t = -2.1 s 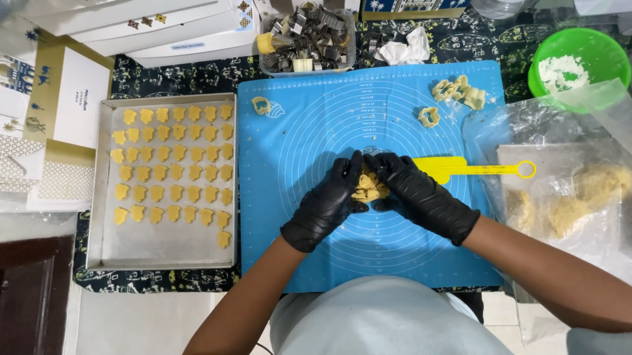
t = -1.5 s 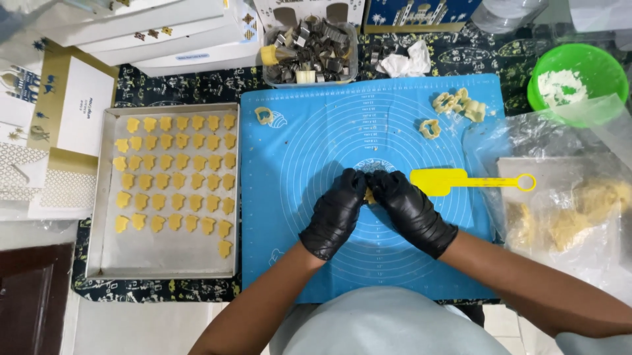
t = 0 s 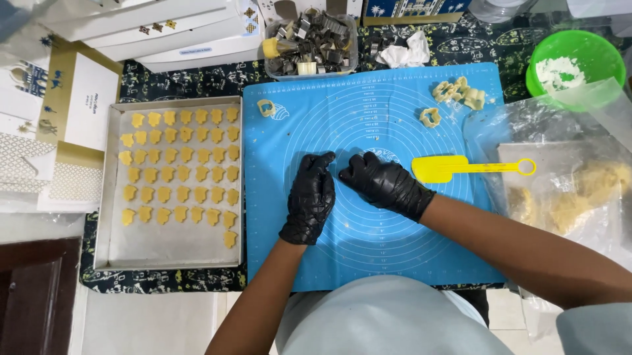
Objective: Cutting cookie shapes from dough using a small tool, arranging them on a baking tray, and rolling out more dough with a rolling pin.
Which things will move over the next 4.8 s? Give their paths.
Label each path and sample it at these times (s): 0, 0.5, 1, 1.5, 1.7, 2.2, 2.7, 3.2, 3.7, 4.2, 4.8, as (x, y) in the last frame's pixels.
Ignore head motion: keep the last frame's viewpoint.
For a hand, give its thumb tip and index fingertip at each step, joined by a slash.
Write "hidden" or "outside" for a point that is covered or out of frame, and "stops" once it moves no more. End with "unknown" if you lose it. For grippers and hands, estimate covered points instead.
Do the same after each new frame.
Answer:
ball of yellow dough scraps: hidden hidden hidden hidden hidden hidden hidden hidden (414, 92) (402, 127) (381, 129)
left hand: (327, 170)/(334, 148) (329, 170)/(334, 147) (329, 172)/(334, 149) (324, 170)/(331, 148) (325, 170)/(331, 149) (326, 169)/(331, 148) (316, 170)/(309, 147) (320, 168)/(311, 147) (333, 149)/(327, 121) (351, 127)/(343, 96) (340, 129)/(350, 104)
right hand: (344, 176)/(348, 169) (377, 100)/(380, 97) (380, 121)/(370, 104) (365, 154)/(369, 142) (372, 124)/(370, 112) (360, 133)/(356, 122) (317, 139)/(325, 131) (341, 102)/(351, 100) (416, 69)/(396, 68) (414, 111)/(396, 96) (391, 102)/(373, 105)

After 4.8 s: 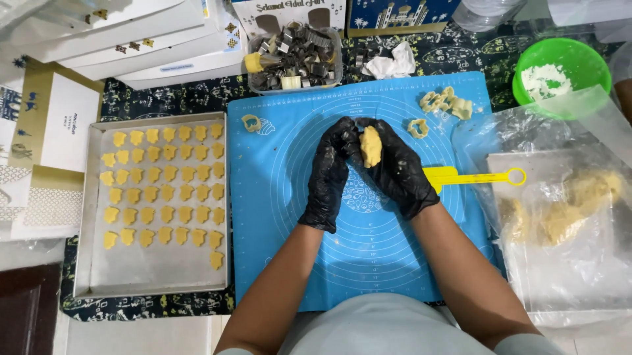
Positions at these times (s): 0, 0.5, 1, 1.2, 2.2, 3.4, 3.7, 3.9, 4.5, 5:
ball of yellow dough scraps: (370, 146) (381, 170) (329, 166) (331, 174) (328, 171) (334, 195) hidden hidden hidden hidden
small block of yellow dough: (512, 217) (512, 217) (512, 217) (512, 217) (509, 217) (374, 190) (386, 187) (380, 174) (367, 166) (368, 162)
yellow plastic spatula: (459, 178) (459, 178) (459, 178) (459, 178) (459, 178) (459, 178) (451, 181) (458, 166) (384, 181) (373, 178)
clear plastic sheet: (553, 192) (553, 192) (553, 192) (553, 192) (586, 202) (559, 197) stops
left hand: (328, 146)/(338, 120) (351, 150)/(361, 130) (311, 141)/(328, 137) (323, 145)/(328, 151) (321, 145)/(331, 149) (363, 169)/(366, 148) (386, 204)/(391, 170) (386, 187)/(378, 158) (370, 174)/(359, 159) (370, 177)/(359, 167)
right hand: (379, 118)/(361, 121) (354, 138)/(357, 126) (402, 183)/(418, 160) (469, 231)/(476, 197) (504, 217)/(505, 209) (377, 189)/(371, 169) (455, 187)/(449, 163) (466, 176)/(463, 153) (398, 210)/(404, 181) (387, 213)/(389, 181)

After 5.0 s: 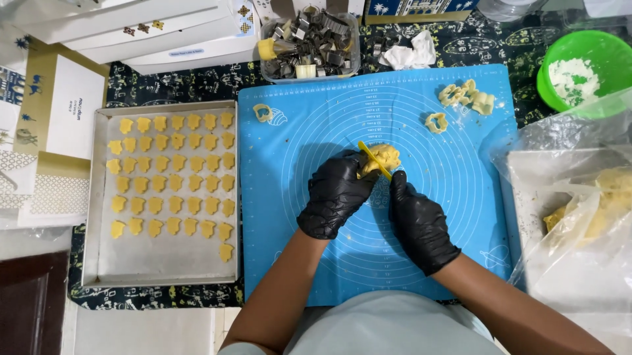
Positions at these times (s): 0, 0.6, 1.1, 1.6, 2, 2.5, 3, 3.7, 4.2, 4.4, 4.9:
ball of yellow dough scraps: hidden hidden (355, 170) (384, 159) (388, 158) (374, 166) (382, 173) (377, 165) (385, 158) (378, 159) (373, 165)
small block of yellow dough: (383, 157) (386, 158) (387, 161) (551, 210) (545, 214) (538, 218) stops
yellow plastic spatula: (387, 174) (461, 150) (461, 162) stops
left hand: (384, 172)/(371, 161) (379, 171)/(369, 158) (388, 180)/(386, 162) (389, 171)/(381, 139) (393, 168)/(386, 137) (397, 179)/(371, 143) (391, 187)/(379, 158) (396, 178)/(373, 141) (355, 132)/(377, 131) (350, 128)/(371, 132) (338, 132)/(408, 121)
right hand: (398, 209)/(402, 176) (453, 174)/(457, 149) (376, 203)/(377, 156) (550, 222)/(537, 189) (483, 159)/(486, 142) (395, 163)/(404, 150) (391, 164)/(406, 157) (413, 135)/(406, 132) (400, 121)/(386, 128) (369, 147)/(369, 132) (359, 178)/(368, 170)

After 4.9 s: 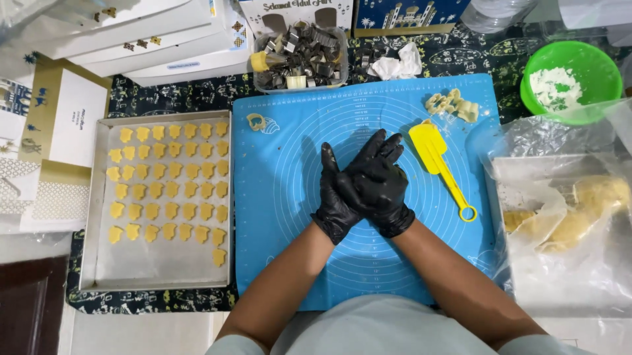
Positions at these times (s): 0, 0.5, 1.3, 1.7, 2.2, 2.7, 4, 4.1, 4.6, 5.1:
ball of yellow dough scraps: (356, 171) (350, 177) (366, 204) (363, 195) (342, 179) (362, 161) (371, 153) (370, 148) (392, 171) (385, 158)
left hand: (322, 138)/(388, 127) (331, 141)/(369, 133) (319, 154)/(376, 126) (325, 149)/(372, 129) (298, 143)/(317, 117) (312, 159)/(321, 133) (331, 164)/(320, 116) (331, 162)/(317, 116) stops
right hand: (344, 182)/(352, 174) (350, 167)/(339, 139) (343, 188)/(344, 170) (362, 171)/(369, 157) (340, 175)/(330, 145) (363, 145)/(356, 128) (411, 128)/(383, 140) (400, 129)/(367, 119) (394, 128)/(384, 156) (398, 136)/(374, 123)

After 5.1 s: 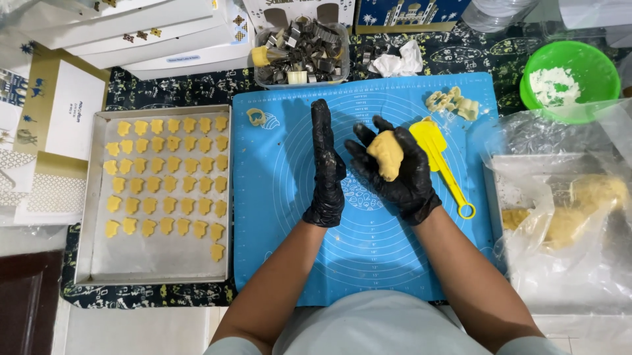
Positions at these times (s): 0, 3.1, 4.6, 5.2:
ball of yellow dough scraps: (386, 154) (379, 190) stops
clear plastic sheet: (561, 199) (481, 177) (377, 187) (369, 193)
left hand: (331, 156)/(316, 113) (393, 297)/(409, 247) (268, 203)/(266, 178) (283, 212)/(266, 179)
right hand: (399, 133)/(375, 120) (506, 28)/(507, 26) (489, 132)/(478, 130) (449, 151)/(454, 141)

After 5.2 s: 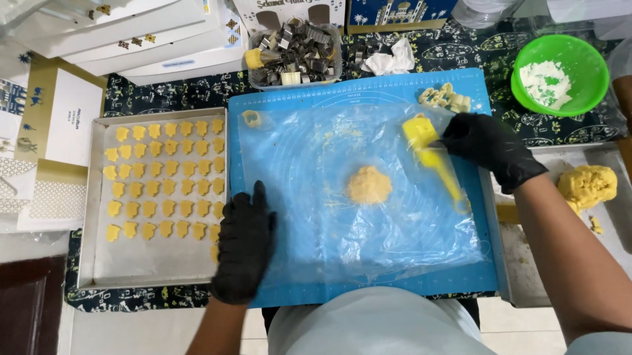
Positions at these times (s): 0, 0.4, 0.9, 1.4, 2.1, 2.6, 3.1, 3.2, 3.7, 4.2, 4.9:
yellow plastic spatula: (434, 159) (451, 152) (484, 146) (410, 188) (613, 150) (612, 178) (611, 192) stops
left hand: (277, 211)/(260, 179) (400, 190)/(386, 148) (416, 166)/(403, 124) (399, 162)/(395, 139) (489, 198)/(491, 172) (504, 170)/(534, 151) (411, 155)/(390, 118) (411, 157)/(392, 117) (412, 157)/(392, 117) (412, 159)/(392, 120) (416, 163)/(407, 125)
right hand: (440, 146)/(445, 136) (452, 135)/(450, 136) (481, 137)/(470, 132) (416, 190)/(404, 158) (580, 148)/(572, 122) unknown

